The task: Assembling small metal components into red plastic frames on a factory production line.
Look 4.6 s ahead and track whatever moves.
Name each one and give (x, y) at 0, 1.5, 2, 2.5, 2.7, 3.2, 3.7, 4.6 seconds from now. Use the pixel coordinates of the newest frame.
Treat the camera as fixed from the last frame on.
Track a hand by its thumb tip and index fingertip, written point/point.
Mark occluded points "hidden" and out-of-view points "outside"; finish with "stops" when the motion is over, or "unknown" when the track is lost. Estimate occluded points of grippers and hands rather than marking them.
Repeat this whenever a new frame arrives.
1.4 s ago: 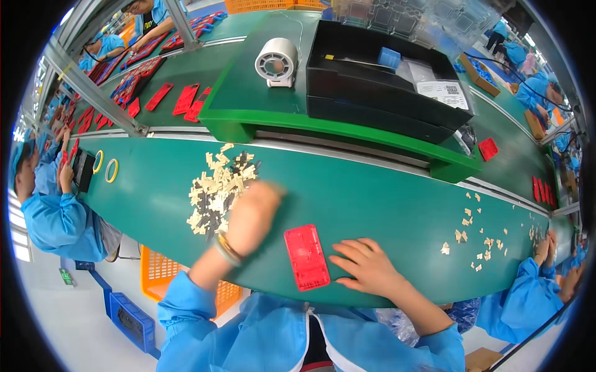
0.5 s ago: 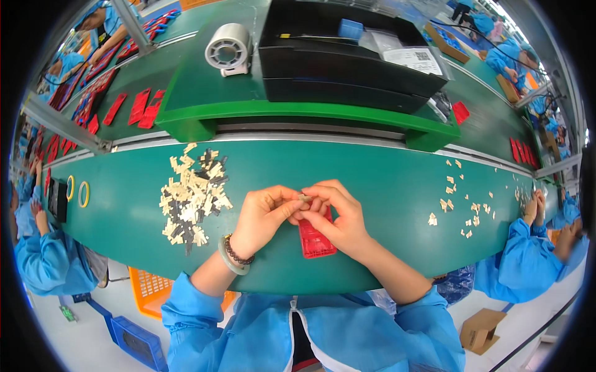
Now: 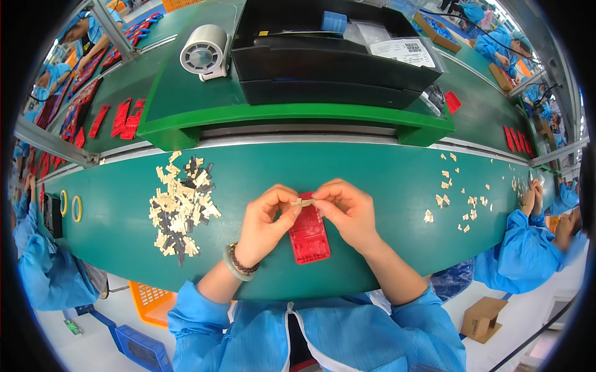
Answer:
small black adhesive component: (305, 202) (312, 231) (296, 209) (306, 198) (305, 198) (303, 198) (299, 198) hidden
left hand: (298, 208)/(299, 207) (308, 236)/(307, 230) (287, 213)/(296, 191) (308, 240)/(304, 217) (307, 239)/(304, 217) (307, 240)/(304, 217) (305, 237)/(303, 217) (308, 211)/(312, 189)
right hand: (314, 207)/(316, 199) (312, 236)/(322, 226) (302, 217)/(306, 203) (310, 194)/(314, 198) (309, 193)/(313, 197) (310, 193)/(313, 196) (308, 198)/(312, 195) (316, 263)/(317, 250)

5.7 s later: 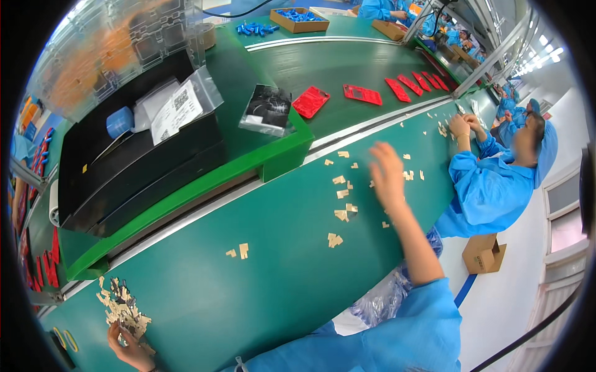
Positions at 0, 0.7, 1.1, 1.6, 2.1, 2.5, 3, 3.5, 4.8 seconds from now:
red plastic frame: (398, 89) (412, 104) (332, 198) (210, 330) stops
small black adhesive component: hidden hidden (159, 281) (189, 293) (205, 289) (211, 299) (217, 309) (235, 307) (201, 304)
left hand: (119, 330)/(113, 325) (127, 315)/(120, 305) (159, 290)/(152, 292) (191, 304)/(182, 300) (200, 293)/(206, 288) (210, 311)/(216, 304) (218, 317)/(216, 315) (236, 326)/(229, 323) (190, 321)/(169, 302)
right hand: (373, 167)/(374, 150) (414, 118)/(412, 107) (328, 224)/(328, 223) (198, 288)/(191, 280) (213, 286)/(200, 282) (216, 297)/(206, 291) (223, 310)/(216, 305) (243, 308)/(237, 304) (216, 308)/(210, 304)

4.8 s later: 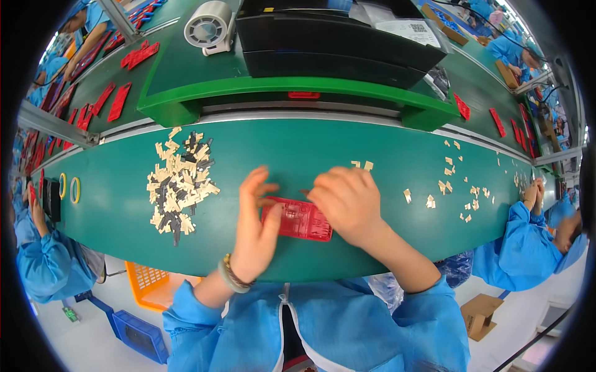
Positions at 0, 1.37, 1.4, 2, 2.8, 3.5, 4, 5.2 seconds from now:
red plastic frame: (297, 219) (313, 224) (314, 223) (311, 225) hidden hidden hidden hidden
red plastic frame with black patch: (462, 106) (462, 106) (462, 106) (462, 106) (462, 106) (455, 157) (388, 180) hidden
red plastic frame: (497, 122) (497, 122) (497, 122) (497, 122) (497, 122) (497, 122) (497, 122) (462, 153)
left hand: (277, 207)/(267, 176) (307, 236)/(306, 211) (306, 236)/(306, 211) (315, 213)/(314, 186) (169, 188)/(163, 174) (170, 192)/(167, 188) (162, 178)/(161, 175) (239, 153)/(243, 150)
right hand: (318, 203)/(318, 194) (310, 199)/(314, 191) (312, 202)/(316, 192) (322, 265)/(320, 248) (382, 146)/(379, 139) (438, 171)/(445, 170) (369, 207)/(375, 206) (448, 173)/(448, 165)

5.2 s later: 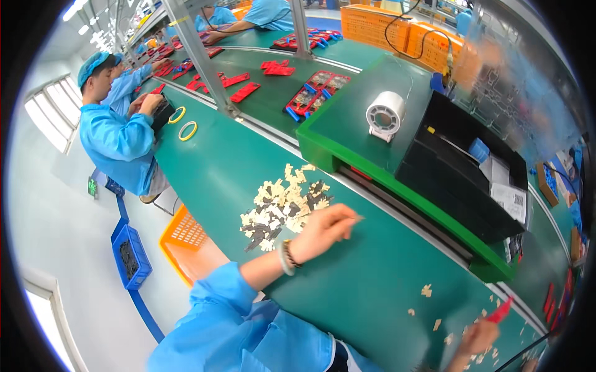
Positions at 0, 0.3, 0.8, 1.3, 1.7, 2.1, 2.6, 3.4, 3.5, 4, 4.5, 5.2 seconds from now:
red plastic frame: (498, 313) (384, 290) (377, 294) (377, 294) (377, 294) (377, 294) (379, 295) (381, 296) (381, 298) (369, 296) (392, 215) hidden
red plastic frame with black patch: hidden hidden hidden hidden hidden hidden hidden (546, 291) (546, 291) (546, 291) (546, 291) (527, 313)
small black adhesive component: (358, 219) (384, 255) (378, 275) (376, 298) (372, 299) (383, 278) (392, 272) (395, 274) hidden hidden hidden hidden
left hand: (353, 222)/(357, 221) (376, 255)/(379, 256) (373, 278)/(376, 278) (370, 295)/(376, 292) (370, 297)/(375, 293) (371, 281)/(386, 269) (372, 300)/(380, 285) (377, 294)/(392, 280) (381, 291)/(397, 275) (372, 291)/(391, 271) (381, 221)/(395, 206) (246, 178)/(251, 169)
right hand: (478, 325)/(482, 318) (361, 312)/(365, 302) (382, 277)/(385, 270) (410, 295)/(414, 286) (375, 303)/(387, 302) (385, 291)/(389, 284) (396, 271)/(396, 275) (394, 286)/(401, 280) (397, 289)/(404, 282) (499, 323)/(504, 318) (532, 313)/(542, 304) (520, 319)/(524, 318)

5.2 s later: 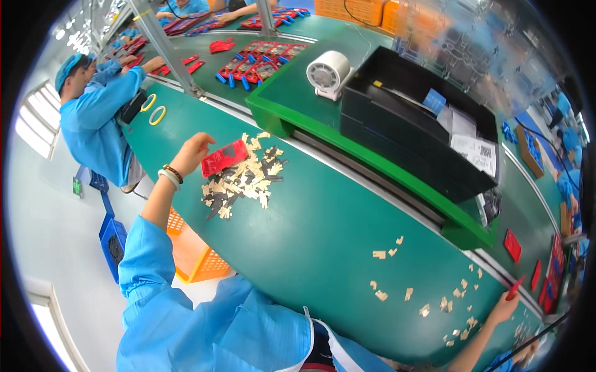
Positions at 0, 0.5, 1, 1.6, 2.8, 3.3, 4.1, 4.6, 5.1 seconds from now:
red plastic frame with black patch: (515, 287) (338, 280) stops
red plastic frame with black patch: (224, 158) (228, 153) (313, 267) (297, 279) stops
small black adhesive component: hidden hidden hidden (280, 197) (294, 220) (316, 233) (353, 253) stops
left hand: (208, 152)/(213, 143) (222, 155)/(225, 134) (262, 202)/(272, 193) (274, 200)/(273, 194) (285, 225)/(286, 225) (317, 277)/(323, 272) (334, 256)/(348, 249) (328, 284)/(341, 268) (331, 281)/(339, 265)
right hand: (508, 294)/(513, 293) (330, 308)/(333, 301) (298, 293)/(304, 263) (308, 283)/(316, 259) (303, 223)/(298, 217) (355, 280)/(366, 276) (355, 273)/(366, 263) (360, 254)/(361, 257) (356, 253)/(359, 256)

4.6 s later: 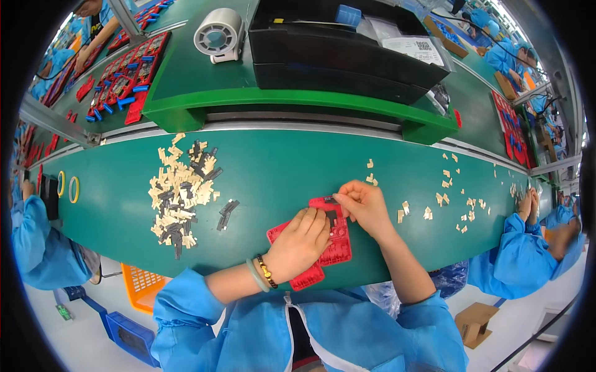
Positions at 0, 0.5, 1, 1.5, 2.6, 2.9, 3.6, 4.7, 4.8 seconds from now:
small black adhesive component: hidden hidden hidden hidden (269, 224) (284, 209) (328, 233) (335, 210) (332, 210)
left hand: (326, 242)/(327, 220) (326, 238)/(324, 219) (326, 229)/(331, 206) (326, 216)/(321, 190) (263, 228)/(263, 219) (284, 227)/(289, 216) (315, 248)/(319, 237) (316, 226)/(321, 214) (321, 230)/(328, 219)
right hand: (335, 196)/(339, 199) (331, 198)/(336, 199) (342, 214)/(345, 201) (345, 258)/(347, 247) (262, 214)/(254, 210) (290, 215)/(289, 207) (325, 243)/(334, 232) (344, 222)/(342, 208) (330, 226)/(330, 211)

